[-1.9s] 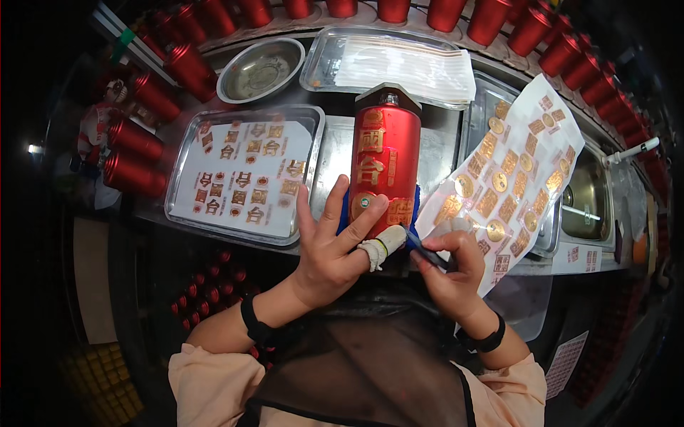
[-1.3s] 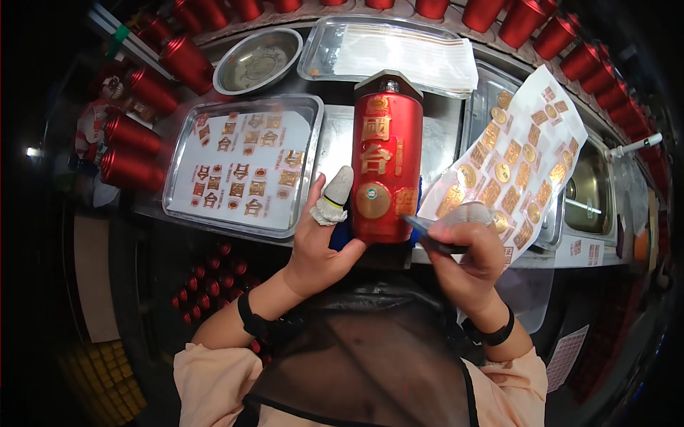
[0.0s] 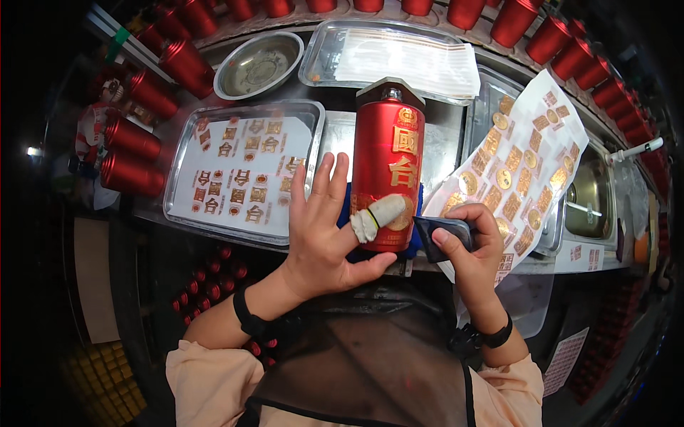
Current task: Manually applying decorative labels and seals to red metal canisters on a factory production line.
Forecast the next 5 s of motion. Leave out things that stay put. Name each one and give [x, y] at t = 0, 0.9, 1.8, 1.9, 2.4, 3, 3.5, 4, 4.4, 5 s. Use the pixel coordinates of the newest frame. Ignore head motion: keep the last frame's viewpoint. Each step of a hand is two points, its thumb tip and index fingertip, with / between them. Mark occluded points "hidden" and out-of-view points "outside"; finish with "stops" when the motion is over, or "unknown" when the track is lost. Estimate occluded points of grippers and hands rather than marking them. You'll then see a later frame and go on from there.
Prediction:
dark blue scraper card: [442, 237] [417, 280] [416, 271] [415, 271] [427, 273] [438, 274] [433, 269] [438, 265] stops
gold label strip with round seal: [397, 212] [395, 207] [396, 211] [396, 211] [391, 210] [371, 211] [364, 210] [370, 214] [366, 214] [362, 213]
left hand: [390, 253]/[387, 200] [376, 261]/[371, 211] [364, 243]/[354, 188] [363, 244]/[352, 188] [368, 249]/[347, 185] [376, 258]/[350, 184] [373, 259]/[354, 187] [374, 258]/[353, 182] [365, 256]/[350, 186] [370, 254]/[345, 175]
right hand: [435, 232]/[448, 219] [405, 277]/[399, 251] [399, 258]/[396, 231] [398, 259]/[394, 232] [398, 269]/[392, 246] [433, 227]/[426, 213] [422, 221]/[418, 203] [425, 220]/[421, 204] [425, 217]/[419, 204] [423, 214]/[427, 203]

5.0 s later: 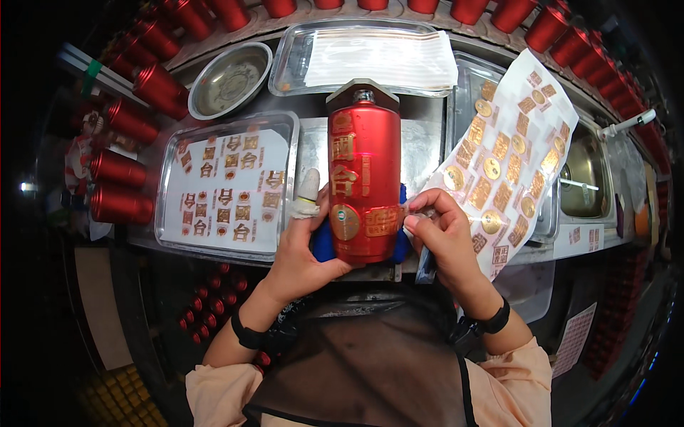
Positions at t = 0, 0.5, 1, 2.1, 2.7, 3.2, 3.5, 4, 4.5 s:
dark blue scraper card: [425, 267] [440, 266] [429, 280] hidden hidden hidden hidden hidden [411, 252]
gold label strip with round seal: [346, 221] [375, 223] [366, 224] [360, 229] stops
left hand: [359, 262]/[325, 185] [361, 265]/[325, 188] [315, 228]/[294, 185] [320, 247]/[311, 201] [317, 246]/[308, 203] [320, 249]/[310, 205] [321, 249]/[312, 205] [325, 247]/[316, 206] [323, 253]/[314, 212]
right hand: [408, 217]/[411, 205] [425, 217]/[429, 213] [390, 272]/[397, 263] [400, 245]/[391, 228] [397, 253]/[375, 232] [396, 252]/[371, 238] [392, 252]/[370, 237] [386, 251]/[374, 235] [379, 238]/[386, 229]

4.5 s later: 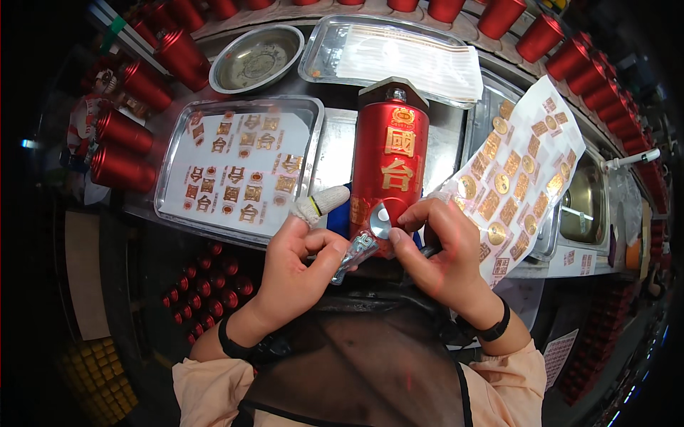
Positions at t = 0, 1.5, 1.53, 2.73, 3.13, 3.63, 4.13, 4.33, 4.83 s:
dark blue scraper card: [430, 250] hidden hidden hidden hidden hidden hidden hidden [414, 244]
right hand: [400, 233]/[409, 225] [406, 242]/[395, 227] [406, 241]/[395, 227] [397, 240]/[393, 225] [402, 243]/[399, 228] [398, 245]/[392, 227] [401, 242]/[394, 226] [414, 231]/[408, 222] [391, 225]/[404, 215]

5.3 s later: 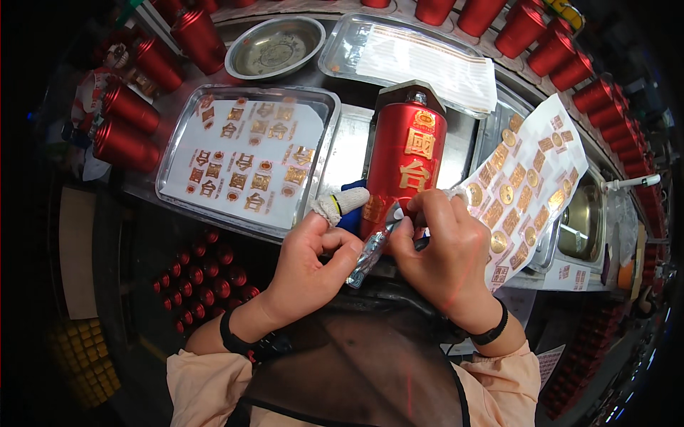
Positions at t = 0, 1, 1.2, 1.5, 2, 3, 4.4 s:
dark blue scraper card: [421, 241] [438, 239] [440, 237] [440, 238] [431, 242] [449, 251] [445, 287]
gold label strip with round seal: [393, 217] [393, 220] [393, 220] [391, 220] [388, 219] [380, 221] [407, 244]
left hand: [355, 245]/[353, 196] [360, 254]/[353, 203] [361, 260]/[347, 199] [356, 258]/[340, 192] [351, 258]/[335, 193] [336, 252]/[319, 191] [397, 265]/[406, 196]
right hand: [409, 218]/[422, 210] [414, 225]/[422, 221] [414, 226]/[422, 222] [417, 227]/[422, 224] [404, 229]/[414, 224] [421, 239]/[428, 236] [424, 289]/[427, 270]

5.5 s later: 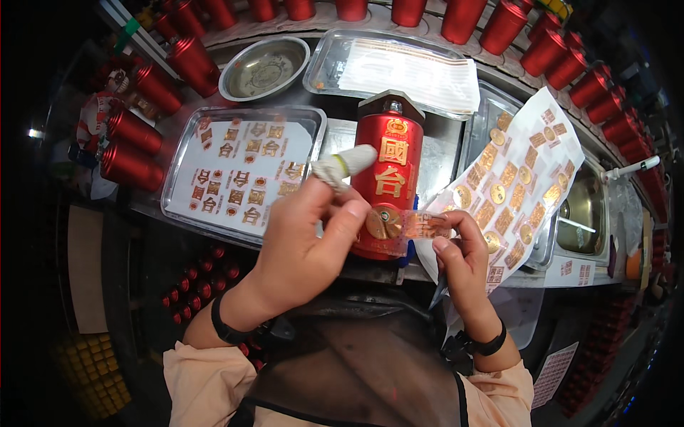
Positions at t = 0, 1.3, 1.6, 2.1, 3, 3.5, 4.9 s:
dark blue scraper card: [439, 288] [439, 274] [421, 274] [419, 273] [421, 271] [424, 274] [426, 282]
gold label strip with round seal: [385, 222] [385, 223] [385, 224] [385, 221] [384, 220] [383, 224] [356, 217]
left hand: [352, 206]/[356, 158] [375, 203]/[345, 156] [379, 205]/[351, 157] [382, 234]/[348, 164] [378, 263]/[379, 232] [369, 242]/[372, 212] [379, 225]/[349, 160]
right hand: [433, 240]/[435, 225] [439, 216]/[443, 208] [399, 218]/[421, 201] [395, 221]/[422, 199] [412, 214]/[422, 194] [416, 216]/[421, 197] [414, 224]/[418, 222]

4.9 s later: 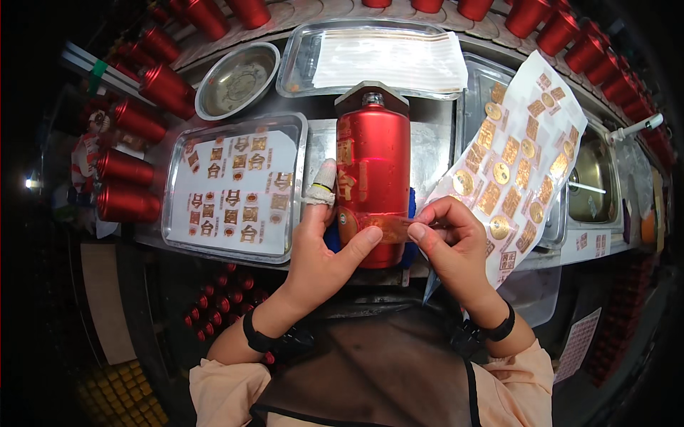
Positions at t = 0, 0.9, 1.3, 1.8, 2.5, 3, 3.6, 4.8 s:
dark blue scraper card: [432, 284] [427, 280] [426, 283] [423, 279] [430, 280] [431, 279] [433, 295] [444, 272]
left hand: [374, 230]/[334, 164] [375, 219]/[337, 164] [381, 229]/[337, 166] [369, 220]/[338, 165] [363, 217]/[334, 166] [359, 230]/[331, 169] [373, 247]/[339, 175] [373, 220]/[334, 163]
right hand: [411, 224]/[416, 221] [407, 217]/[412, 217] [400, 224]/[413, 211] [396, 217]/[411, 207] [399, 222]/[412, 208] [410, 223]/[414, 217] [424, 238]/[433, 228] [429, 219]/[430, 216]

